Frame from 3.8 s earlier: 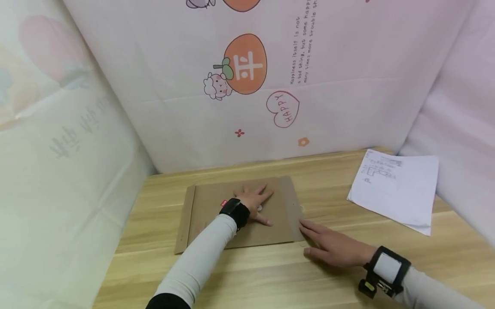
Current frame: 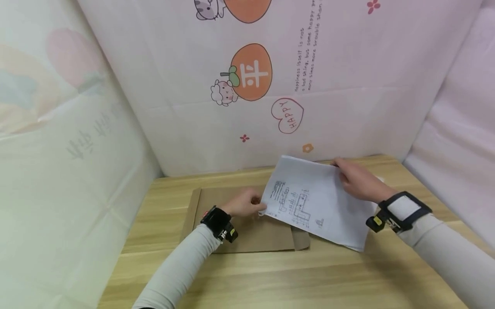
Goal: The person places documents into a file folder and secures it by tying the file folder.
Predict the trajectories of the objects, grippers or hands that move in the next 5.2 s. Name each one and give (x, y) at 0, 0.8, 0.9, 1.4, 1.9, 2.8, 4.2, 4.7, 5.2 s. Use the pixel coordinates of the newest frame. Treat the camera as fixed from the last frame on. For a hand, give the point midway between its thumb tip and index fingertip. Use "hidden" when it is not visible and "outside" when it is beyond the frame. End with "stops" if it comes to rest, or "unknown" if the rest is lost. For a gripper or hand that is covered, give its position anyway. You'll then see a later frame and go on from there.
stack of white printed documents: (319, 201) (310, 203) (304, 207) (306, 211) (310, 201) (310, 198) (345, 203) (345, 203) (341, 201)
left hand: (272, 209) (275, 235) (274, 235) (277, 225) (275, 229) (273, 227) (289, 229) (286, 230) (285, 228)
right hand: (339, 172) (331, 172) (335, 177) (344, 210) (352, 200) (351, 196) (393, 201) (392, 199) (385, 203)

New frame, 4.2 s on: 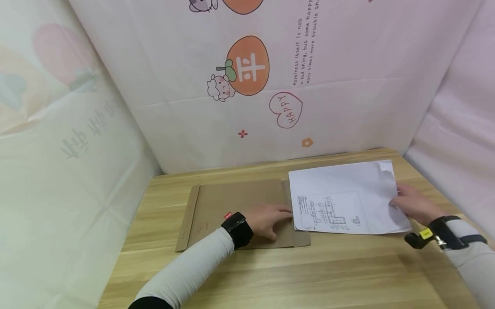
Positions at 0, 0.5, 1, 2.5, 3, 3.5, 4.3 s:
stack of white printed documents: (345, 199) (345, 199) (341, 197) (333, 203) (327, 202) (322, 204) (314, 212)
right hand: (394, 196) (393, 195) (386, 198) (375, 201) (368, 198) (362, 200) (354, 207)

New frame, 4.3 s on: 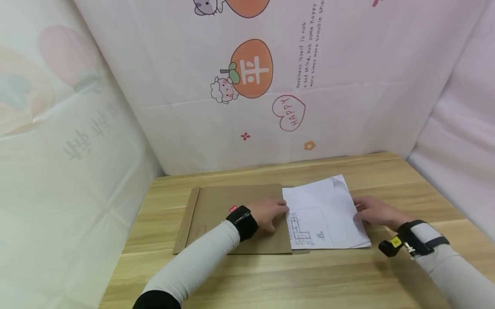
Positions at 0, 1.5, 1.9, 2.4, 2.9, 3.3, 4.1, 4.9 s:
stack of white printed documents: (316, 215) (316, 212) (315, 211) (311, 212) (309, 212) (307, 211) (304, 212) (302, 213)
right hand: (357, 211) (355, 211) (353, 210) (345, 211) (342, 213) (338, 211) (331, 212) (323, 213)

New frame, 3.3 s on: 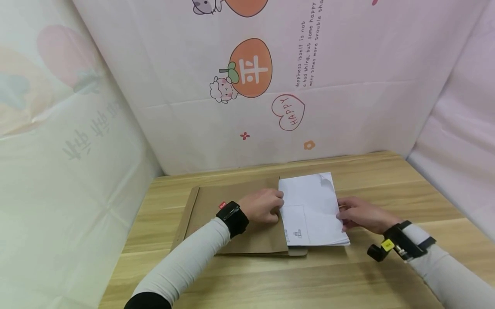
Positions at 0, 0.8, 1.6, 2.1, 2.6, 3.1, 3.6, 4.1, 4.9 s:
stack of white printed documents: (306, 211) (303, 212) (301, 213) (298, 213) (296, 213) (294, 212) (294, 215) (294, 212) (296, 216)
left hand: (279, 214) (279, 214) (281, 213) (280, 214) (281, 214) (280, 213) (279, 213) (280, 213) (243, 193)
right hand: (338, 211) (331, 212) (322, 213) (316, 213) (310, 214) (309, 206) stops

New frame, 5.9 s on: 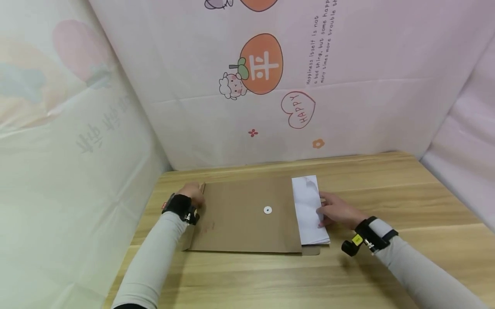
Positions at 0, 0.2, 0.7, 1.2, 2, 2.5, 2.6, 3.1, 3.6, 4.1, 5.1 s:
stack of white printed documents: (308, 210) (308, 212) (308, 214) (308, 216) (304, 219) (304, 219) (304, 219) (303, 218) (301, 218) (299, 219) (300, 223)
left hand: (204, 201) (204, 199) (209, 202) (289, 215) (299, 223) (297, 224) (297, 224) (298, 218) (295, 213) (296, 213) (301, 217)
right hand: (318, 203) (317, 204) (313, 207) (312, 205) (306, 193) (305, 189) (306, 190) (312, 215) (308, 217) (303, 218) (302, 193)

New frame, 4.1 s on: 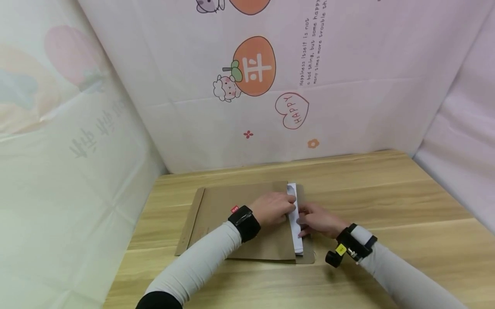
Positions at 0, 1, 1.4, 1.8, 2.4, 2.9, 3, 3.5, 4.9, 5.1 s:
left hand: (291, 213) (296, 216) (295, 216) (296, 215) (292, 216) (291, 215) (291, 215) (292, 214) (295, 213) (282, 206)
right hand: (298, 217) (297, 192) (300, 193) (298, 193) (296, 219) (292, 218) stops

